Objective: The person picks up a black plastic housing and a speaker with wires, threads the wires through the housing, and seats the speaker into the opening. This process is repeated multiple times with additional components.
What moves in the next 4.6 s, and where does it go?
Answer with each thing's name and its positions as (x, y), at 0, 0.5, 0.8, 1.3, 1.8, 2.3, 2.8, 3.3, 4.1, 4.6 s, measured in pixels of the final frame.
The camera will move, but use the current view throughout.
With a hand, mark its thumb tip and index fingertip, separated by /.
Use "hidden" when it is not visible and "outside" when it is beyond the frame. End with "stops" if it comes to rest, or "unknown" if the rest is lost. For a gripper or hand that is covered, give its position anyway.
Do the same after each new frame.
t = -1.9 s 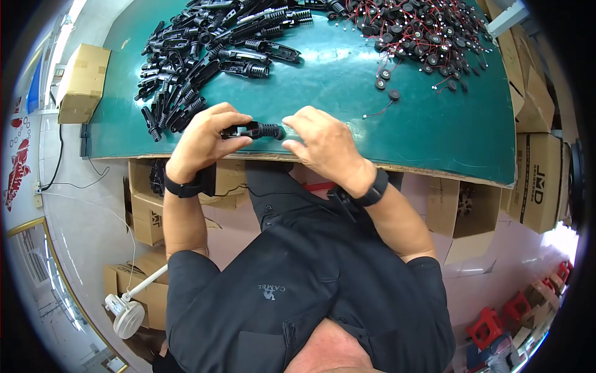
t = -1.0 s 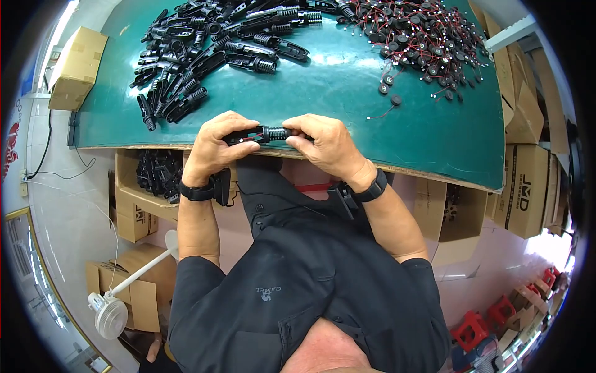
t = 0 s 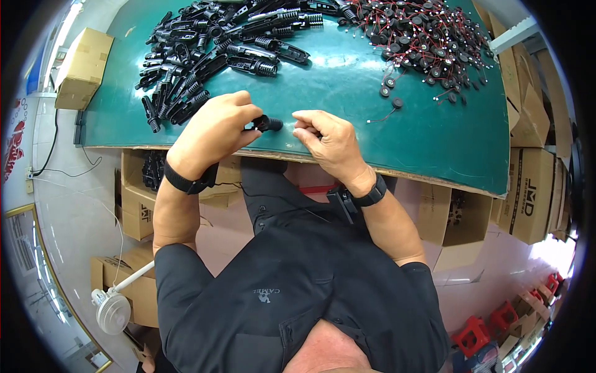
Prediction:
black plastic housing: (260, 124) (274, 116) (255, 121) (154, 167) hidden hidden hidden hidden hidden hidden
black plastic housing: (191, 107) (191, 107) (191, 107) (191, 107) (202, 114) (249, 132) (261, 134) (268, 134) (290, 136) (290, 135)
small round speaker with wires: (397, 104) (397, 104) (397, 104) (397, 104) (397, 104) (397, 104) (402, 112) (401, 111) (368, 100) (352, 101)
left hand: (256, 134)/(255, 117) (263, 121)/(267, 109) (246, 135)/(248, 117) (162, 161)/(149, 152) (204, 120)/(197, 106) (250, 140)/(243, 119) (263, 143)/(257, 121) (269, 146)/(263, 122) (292, 148)/(286, 126) (292, 147)/(285, 125)
right hand: (296, 131)/(295, 116) (296, 131)/(296, 117) (296, 132)/(295, 119) (321, 134)/(320, 120) (369, 123)/(371, 109) (391, 116)/(392, 103) (392, 113)/(395, 102) (393, 115)/(401, 109) (356, 107)/(368, 97) (340, 107)/(354, 98)

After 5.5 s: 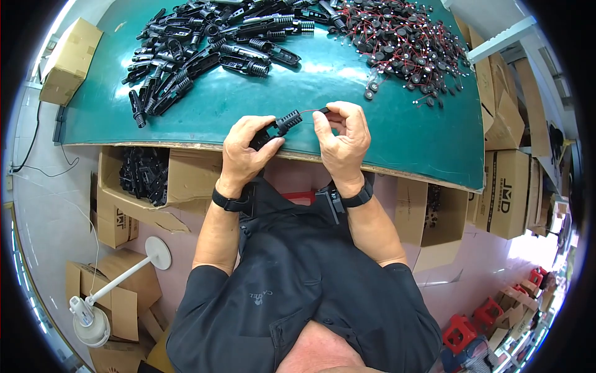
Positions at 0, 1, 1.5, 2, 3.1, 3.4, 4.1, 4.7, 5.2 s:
black plastic housing: (277, 129) (276, 130) (276, 130) hidden (277, 138) (277, 138) (281, 109) (205, 143) (145, 174)
small round speaker with wires: (325, 110) (321, 113) (319, 114) (318, 115) (306, 132) (305, 133) hidden hidden hidden

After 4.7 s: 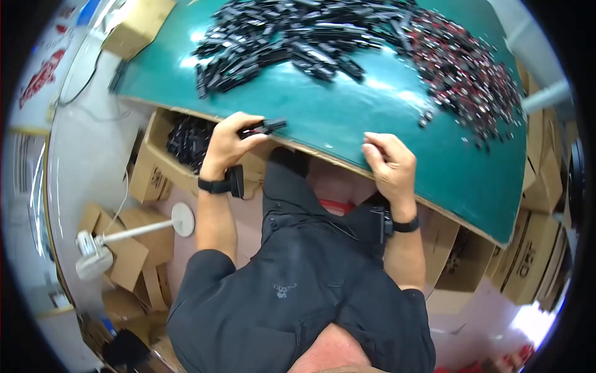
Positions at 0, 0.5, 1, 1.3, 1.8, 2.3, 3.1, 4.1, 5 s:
black plastic housing: (260, 129) (194, 142) hidden hidden hidden hidden hidden hidden hidden
black plastic housing: (313, 69) (313, 69) (313, 69) (313, 69) (313, 63) (314, 108) (326, 121) (311, 123) (321, 130)
small round speaker with wires: (422, 123) (422, 123) (422, 123) (422, 123) (415, 137) (405, 142) (403, 139) (372, 149) (364, 143)
left hand: (261, 139)/(261, 123) (206, 139)/(189, 135) (219, 140)/(204, 127) (206, 129)/(198, 121) (309, 83)/(323, 62) (313, 121)/(322, 97) (326, 133)/(333, 110) (320, 139)/(324, 114) (324, 142)/(331, 119)
right hand: (368, 145)/(369, 135) (365, 143)/(366, 135) (363, 139)/(363, 131) (393, 132)/(397, 123) (407, 138)/(412, 130) (399, 145)/(404, 137) (398, 141)/(398, 133) (362, 147)/(364, 140) (359, 141)/(362, 133)

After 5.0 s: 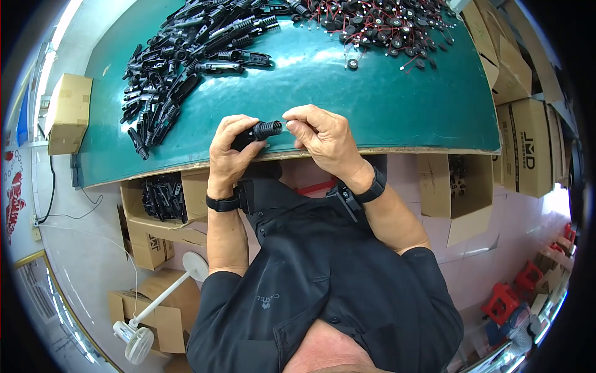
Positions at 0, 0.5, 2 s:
black plastic housing: (255, 133) (260, 133) (267, 131)

